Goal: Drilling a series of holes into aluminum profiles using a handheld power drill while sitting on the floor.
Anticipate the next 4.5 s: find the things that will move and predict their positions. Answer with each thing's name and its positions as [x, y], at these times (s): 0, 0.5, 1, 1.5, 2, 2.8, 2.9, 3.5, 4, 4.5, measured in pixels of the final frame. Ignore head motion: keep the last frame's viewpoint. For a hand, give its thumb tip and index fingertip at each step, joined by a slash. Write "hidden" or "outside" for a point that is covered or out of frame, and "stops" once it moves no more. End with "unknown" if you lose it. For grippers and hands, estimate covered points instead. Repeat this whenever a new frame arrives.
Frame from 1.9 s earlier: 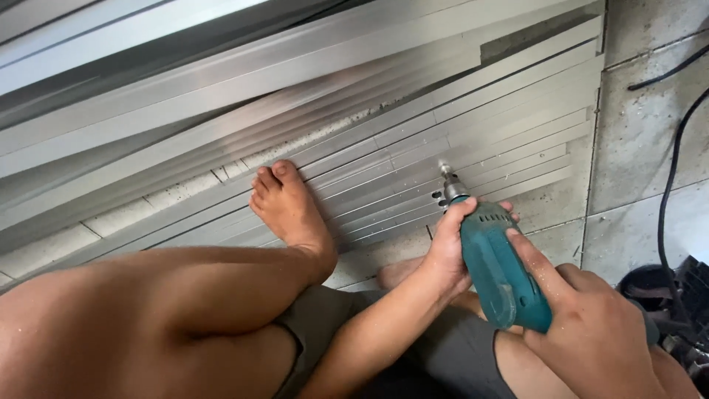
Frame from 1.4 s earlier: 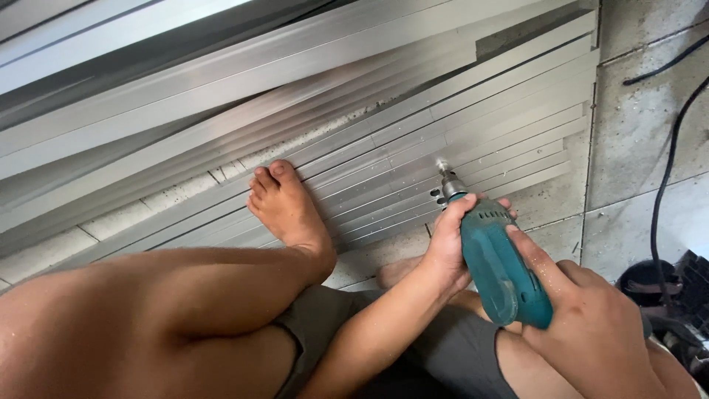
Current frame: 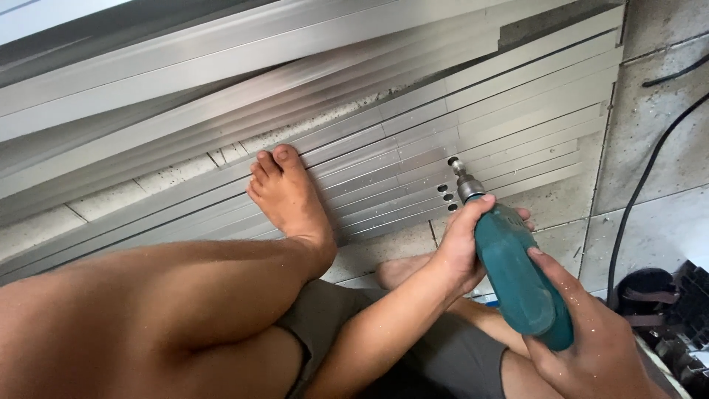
teal power drill: [513, 260] [512, 259] [504, 259] [503, 253] [498, 254] [503, 257] [504, 257] [513, 252] stops
right hand: [530, 342]/[542, 258] [535, 343]/[538, 258] [522, 334]/[528, 259] [523, 333]/[527, 255] [512, 324]/[521, 250] [521, 336]/[526, 260] [524, 333]/[529, 262] [528, 335]/[537, 254] [534, 336]/[536, 252] [543, 334]/[533, 252]

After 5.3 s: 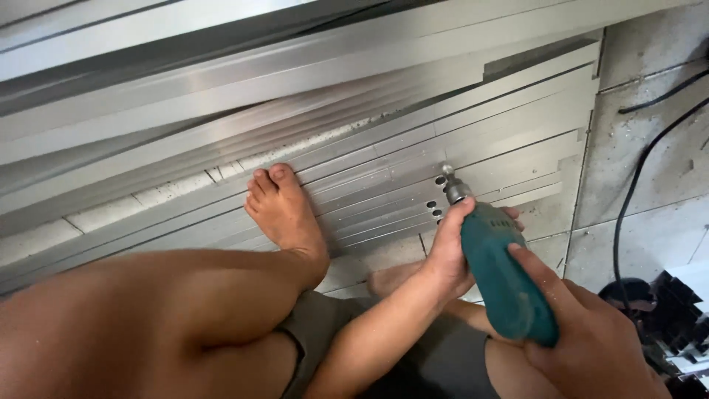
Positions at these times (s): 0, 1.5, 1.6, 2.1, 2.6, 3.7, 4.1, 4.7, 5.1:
left hand: [468, 198]/[510, 210] [460, 191]/[507, 208] [462, 192]/[504, 210] [480, 203]/[506, 216] [479, 203]/[500, 213] [473, 202]/[498, 206] [478, 204]/[504, 213] [484, 203]/[496, 205] [480, 194]/[488, 196]
right hand: [521, 341]/[517, 249] [479, 328]/[508, 242] [513, 323]/[513, 243] [528, 349]/[528, 257] [526, 345]/[529, 262] [523, 343]/[522, 263] [528, 346]/[525, 265] [536, 348]/[538, 269] [529, 337]/[536, 261]

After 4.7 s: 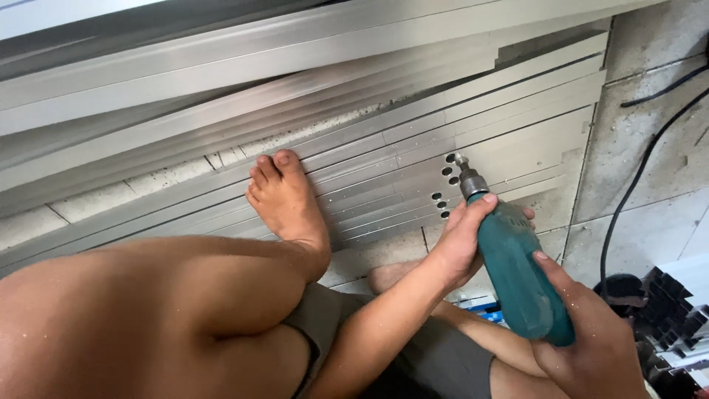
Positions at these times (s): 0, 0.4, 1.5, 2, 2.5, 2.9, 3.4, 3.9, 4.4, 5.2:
teal power drill: [515, 260] [513, 252] [518, 253] [511, 250] [504, 249] [498, 243] [502, 232] [513, 208] [523, 186] [492, 220]
left hand: [490, 199]/[501, 201] [485, 190]/[492, 192] [490, 190]/[502, 196] [476, 183]/[520, 196] [469, 184]/[491, 198] [463, 178]/[517, 193] [460, 169]/[515, 181] [411, 156]/[377, 144] [408, 145]/[371, 116] [443, 158]/[461, 157]
right hand: [539, 343]/[542, 264] [533, 332]/[541, 256] [541, 338]/[544, 256] [556, 332]/[532, 236] [543, 324]/[520, 237] [532, 314]/[519, 229] [550, 313]/[522, 213] [586, 266]/[523, 180] [596, 221]/[526, 154] [569, 256]/[497, 203]

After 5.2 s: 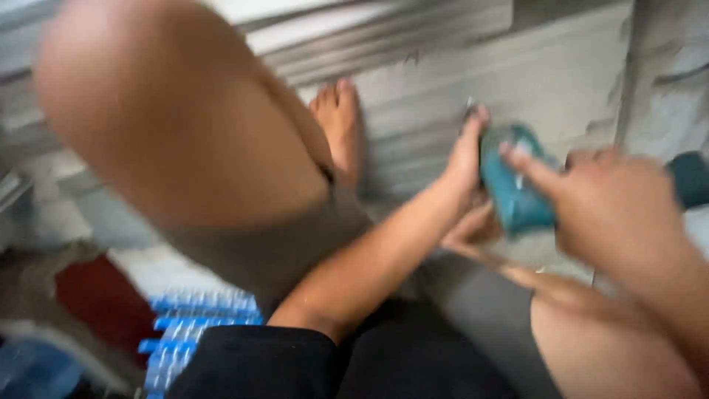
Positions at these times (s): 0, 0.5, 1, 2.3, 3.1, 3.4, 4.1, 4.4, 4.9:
teal power drill: [514, 177] [529, 183] [508, 194] [521, 195] [522, 192] [522, 191] [521, 184] stops
left hand: [475, 114]/[496, 128] [507, 132]/[522, 134] [489, 145]/[520, 151] [499, 141]/[513, 144] [501, 138]/[515, 140] [500, 138]/[517, 137] [500, 131]/[516, 131] [497, 132]/[512, 133] [493, 138]/[508, 135]
right hand: [582, 209]/[518, 150] [544, 249]/[547, 154] [519, 253]/[522, 175] [535, 269]/[541, 184] [540, 265]/[542, 182] [538, 261]/[540, 182] [534, 261]/[540, 175] [538, 256]/[538, 165] [535, 257]/[533, 167]

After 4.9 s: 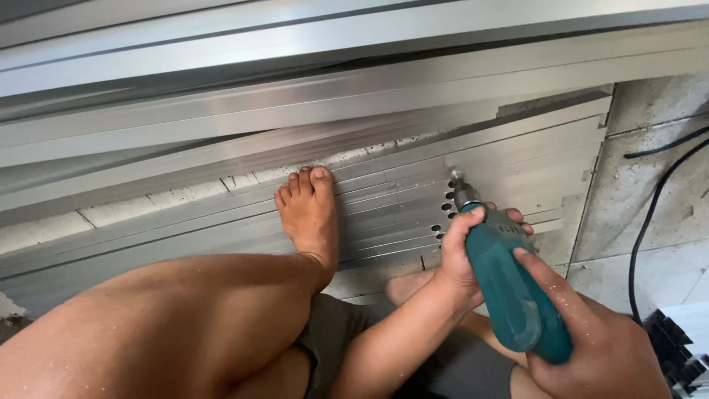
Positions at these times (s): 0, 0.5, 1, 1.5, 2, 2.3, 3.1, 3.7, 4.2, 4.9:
teal power drill: [507, 273] [503, 272] [509, 262] [516, 262] [521, 268] [521, 268] [523, 266] [519, 261] [522, 260] [506, 259]
left hand: [478, 213]/[492, 207] [472, 214]/[492, 209] [479, 201]/[492, 202] [487, 199]/[509, 200] [489, 201]/[513, 201] [490, 203]/[515, 204] [492, 203]/[521, 205] [487, 197]/[501, 195] [487, 196]/[503, 195] [475, 198]/[491, 193]
right hand: [533, 354]/[525, 257] [496, 341]/[518, 259] [535, 339]/[529, 245] [537, 345]/[541, 246] [540, 348]/[544, 259] [537, 349]/[546, 258] [544, 351]/[547, 260] [547, 345]/[545, 255] [550, 344]/[548, 252] [540, 343]/[525, 244]

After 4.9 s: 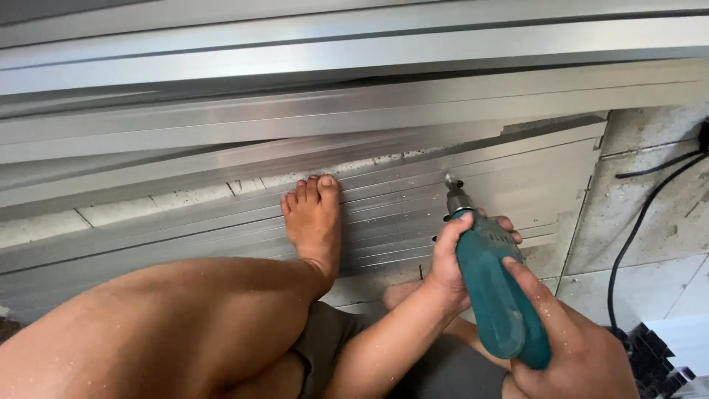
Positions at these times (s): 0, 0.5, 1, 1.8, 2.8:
teal power drill: [493, 279] [493, 280] [499, 275] [517, 289] [510, 267]
left hand: [466, 219]/[481, 215] [464, 217]/[482, 215] [470, 214]/[484, 215] [487, 224]/[508, 226] [477, 201]/[491, 206]
right hand: [521, 360]/[511, 267] [494, 346]/[511, 264] [523, 351]/[520, 259] [532, 367]/[545, 283] [531, 351]/[535, 256]

